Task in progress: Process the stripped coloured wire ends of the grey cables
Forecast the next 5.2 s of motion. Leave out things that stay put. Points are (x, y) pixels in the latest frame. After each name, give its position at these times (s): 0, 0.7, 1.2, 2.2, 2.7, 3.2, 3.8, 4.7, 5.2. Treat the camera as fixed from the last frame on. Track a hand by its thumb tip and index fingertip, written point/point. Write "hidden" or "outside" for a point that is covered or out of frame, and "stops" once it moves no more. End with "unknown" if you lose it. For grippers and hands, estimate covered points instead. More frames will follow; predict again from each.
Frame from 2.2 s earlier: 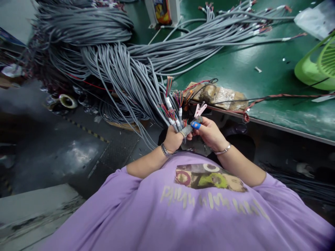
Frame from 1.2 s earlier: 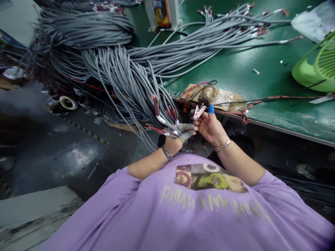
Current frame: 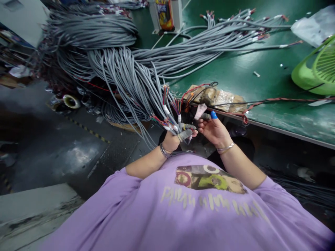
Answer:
bunch of grey cables with stripped coloured ends: (173, 125) (187, 143) (153, 133) (176, 127) (178, 127) (173, 123) stops
left hand: (191, 131)/(194, 128) (197, 155)/(194, 147) (168, 134)/(175, 128) (192, 132)/(189, 135) (196, 132)/(188, 136) (193, 128)/(188, 133) (193, 128)/(188, 131) (191, 129)/(186, 133) (193, 132)/(188, 136)
right hand: (212, 109)/(204, 118) (199, 143)/(198, 137) (209, 139)/(210, 140) (190, 134)/(191, 131) (190, 127)/(195, 128) (189, 125)/(190, 124) (191, 127)/(192, 126) (194, 129)/(192, 128) (190, 128)/(192, 128)

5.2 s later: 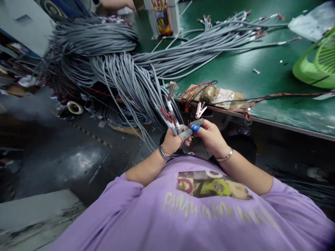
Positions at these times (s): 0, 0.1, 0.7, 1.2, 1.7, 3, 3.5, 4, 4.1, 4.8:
bunch of grey cables with stripped coloured ends: (174, 125) (173, 124) (172, 125) (173, 125) (170, 124) (181, 115) (177, 117) (180, 117) (180, 117) (176, 120)
left hand: (194, 130)/(189, 135) (193, 129)/(189, 134) (191, 127)/(188, 133) (192, 128)/(189, 133) (190, 127)/(186, 131) (199, 126)/(192, 130) (198, 124)/(191, 128) (200, 124)/(193, 129) (201, 124)/(193, 129) (197, 121)/(191, 127)
right hand: (191, 126)/(193, 127) (192, 125)/(193, 126) (192, 127)/(195, 128) (191, 127)/(193, 128) (201, 124)/(196, 126) (214, 98)/(196, 110) (210, 99)/(197, 112) stops

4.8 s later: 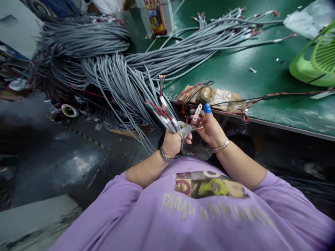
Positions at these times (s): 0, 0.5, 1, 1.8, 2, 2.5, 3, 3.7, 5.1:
bunch of grey cables with stripped coloured ends: (172, 124) (173, 123) (169, 125) (175, 125) (174, 124) (172, 126) (175, 126) (178, 133) (169, 129)
left hand: (194, 125)/(188, 130) (195, 126)/(188, 131) (191, 126)/(187, 131) (194, 125)/(190, 132) (194, 126)/(190, 132) (192, 126)/(188, 131) (194, 125)/(190, 131) (198, 134)/(191, 137) (190, 129)/(189, 133)
right hand: (204, 102)/(195, 112) (201, 102)/(194, 110) (201, 101)/(194, 112) (203, 100)/(194, 111) (207, 100)/(195, 113) (204, 101)/(196, 111) (205, 100)/(193, 111) (197, 127)/(195, 128) (191, 127)/(196, 130)

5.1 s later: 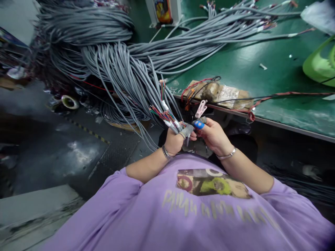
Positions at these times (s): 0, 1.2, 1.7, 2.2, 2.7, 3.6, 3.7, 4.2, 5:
bunch of grey cables with stripped coloured ends: (172, 125) (178, 120) (175, 123) (175, 120) (177, 119) (180, 123) (176, 123) (173, 124) (174, 120)
left hand: (194, 126)/(192, 130) (200, 124)/(194, 129) (197, 126)/(192, 131) (198, 122)/(194, 126) (198, 122)/(194, 127) (201, 131)/(194, 134) (198, 127)/(192, 131) (194, 128)/(190, 131) (196, 126)/(191, 129)
right hand: (195, 123)/(199, 127) (213, 94)/(199, 109) (209, 99)/(198, 110) (209, 97)/(196, 110) (210, 96)/(198, 108) (198, 126)/(197, 127) (198, 127)/(196, 125) (193, 124)/(195, 127) (210, 103)/(201, 115)

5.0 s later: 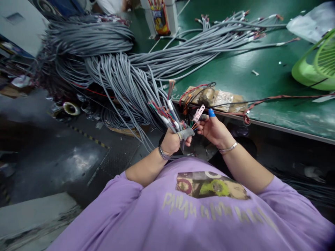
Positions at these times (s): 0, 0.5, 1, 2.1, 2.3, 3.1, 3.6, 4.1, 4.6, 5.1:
bunch of grey cables with stripped coloured ends: (173, 124) (176, 118) (178, 119) (178, 120) (178, 121) (176, 121) (175, 124) (175, 124) (178, 124) (173, 126)
right hand: (206, 108)/(199, 119) (209, 104)/(195, 115) (210, 101)/(196, 112) (208, 99)/(197, 109) (210, 99)/(197, 111) (205, 101)/(194, 111) (210, 100)/(195, 113) (206, 107)/(200, 116) (205, 101)/(196, 112) (207, 101)/(196, 112)

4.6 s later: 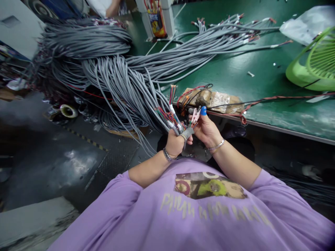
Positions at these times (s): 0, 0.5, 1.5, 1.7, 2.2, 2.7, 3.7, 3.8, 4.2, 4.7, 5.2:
bunch of grey cables with stripped coloured ends: (175, 125) (170, 127) (170, 128) (169, 128) (170, 125) (173, 126) (171, 126) (171, 127) (171, 128) (170, 129) (180, 136)
left hand: (194, 127)/(190, 134) (191, 129)/(187, 134) (190, 128)/(188, 133) (189, 128)/(187, 133) (189, 124)/(188, 129) (191, 126)/(188, 132) (190, 125)/(187, 131) (190, 126)/(188, 132) (189, 128)/(187, 133) (188, 129)/(192, 132) (195, 149)/(193, 145)
right hand: (202, 103)/(193, 113) (204, 103)/(193, 113) (207, 103)/(194, 114) (204, 103)/(195, 113) (199, 105)/(195, 113) (199, 106)/(194, 111) (202, 101)/(194, 113) (201, 102)/(194, 112) (207, 103)/(195, 115) (209, 116)/(204, 122) (188, 131)/(187, 134)

